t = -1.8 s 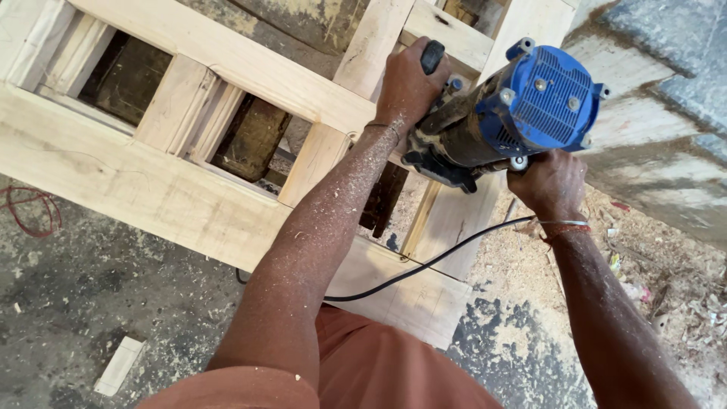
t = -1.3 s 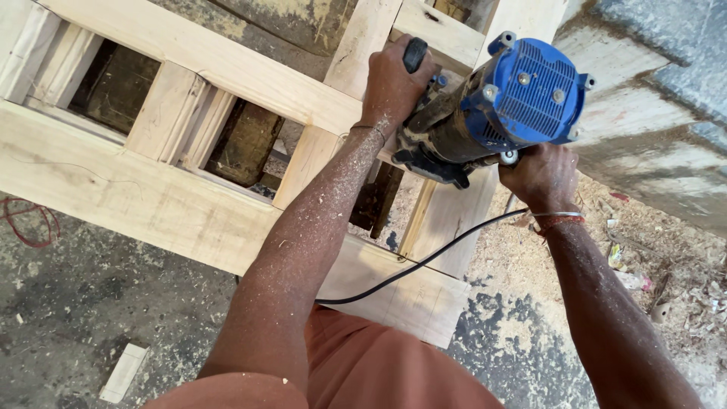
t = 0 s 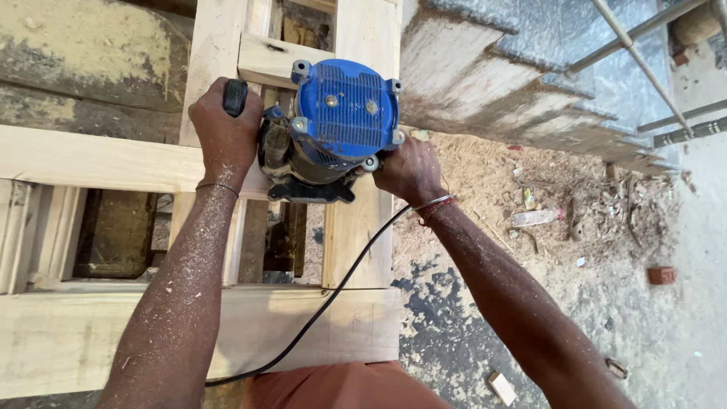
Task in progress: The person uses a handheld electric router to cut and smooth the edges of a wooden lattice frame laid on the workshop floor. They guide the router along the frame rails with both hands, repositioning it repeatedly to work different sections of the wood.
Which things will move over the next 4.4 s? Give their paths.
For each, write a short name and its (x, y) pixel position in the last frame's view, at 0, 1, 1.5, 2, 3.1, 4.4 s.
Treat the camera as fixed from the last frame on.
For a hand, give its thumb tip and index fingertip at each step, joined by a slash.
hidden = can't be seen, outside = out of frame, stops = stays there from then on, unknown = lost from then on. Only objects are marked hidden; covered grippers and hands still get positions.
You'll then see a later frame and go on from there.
blue and black electric router: (329, 131) (318, 129) (312, 128) (308, 128) (307, 123) (298, 120)
left hand: (253, 92)/(247, 105) (244, 90)/(237, 105) (241, 89)/(235, 102) (236, 86)/(234, 99) (235, 85)/(231, 96) (230, 84)/(219, 95)
right hand: (378, 155)/(384, 159) (368, 157)/(381, 152) (367, 159)/(383, 149) (367, 157)/(383, 150) (361, 153)/(381, 145) (364, 156)/(378, 142)

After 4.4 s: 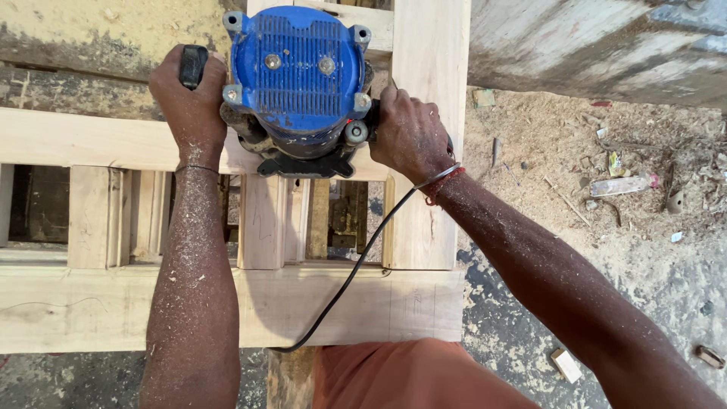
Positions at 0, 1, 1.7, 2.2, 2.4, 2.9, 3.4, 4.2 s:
blue and black electric router: (299, 93) (297, 94) (283, 95) (345, 98) (397, 100) (455, 100) (451, 85) (415, 86)
left hand: (218, 60)/(212, 74) (216, 58)/(208, 67) (205, 46)/(189, 47) (264, 62)/(254, 62) (310, 62)/(305, 63) (359, 64)/(350, 64) (362, 59)/(342, 46) (320, 61)/(307, 54)
right hand: (379, 128)/(394, 110) (383, 132)/(395, 113) (385, 136)/(388, 128) (412, 131)/(424, 117) (451, 128)/(455, 129) (477, 123)/(475, 98) (475, 120)/(465, 85) (444, 123)/(433, 93)

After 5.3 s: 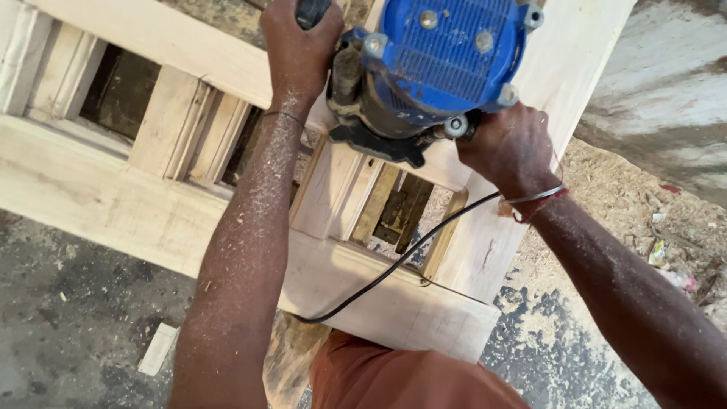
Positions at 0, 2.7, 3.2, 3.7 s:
blue and black electric router: (420, 68) (469, 35) (466, 20) (443, 45)
right hand: (460, 121)/(467, 112) (498, 83)/(531, 45) (504, 81)/(539, 51) (478, 102)/(494, 77)

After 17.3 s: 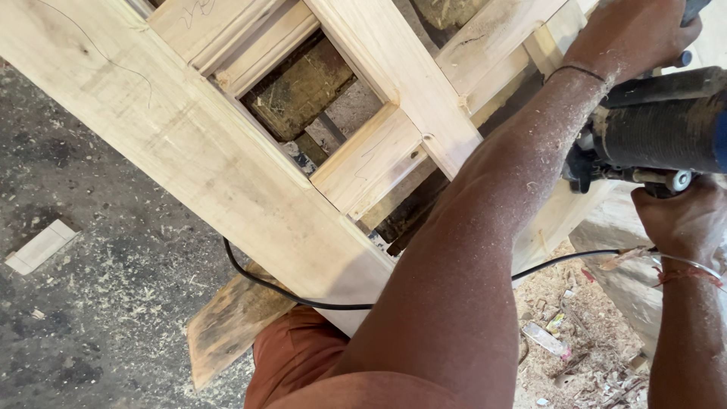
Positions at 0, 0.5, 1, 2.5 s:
blue and black electric router: (653, 125) (648, 128) (641, 134) (623, 158)
right hand: (645, 191)/(665, 186) (637, 194)/(659, 187) (633, 196)/(652, 188) (608, 212)/(629, 203)

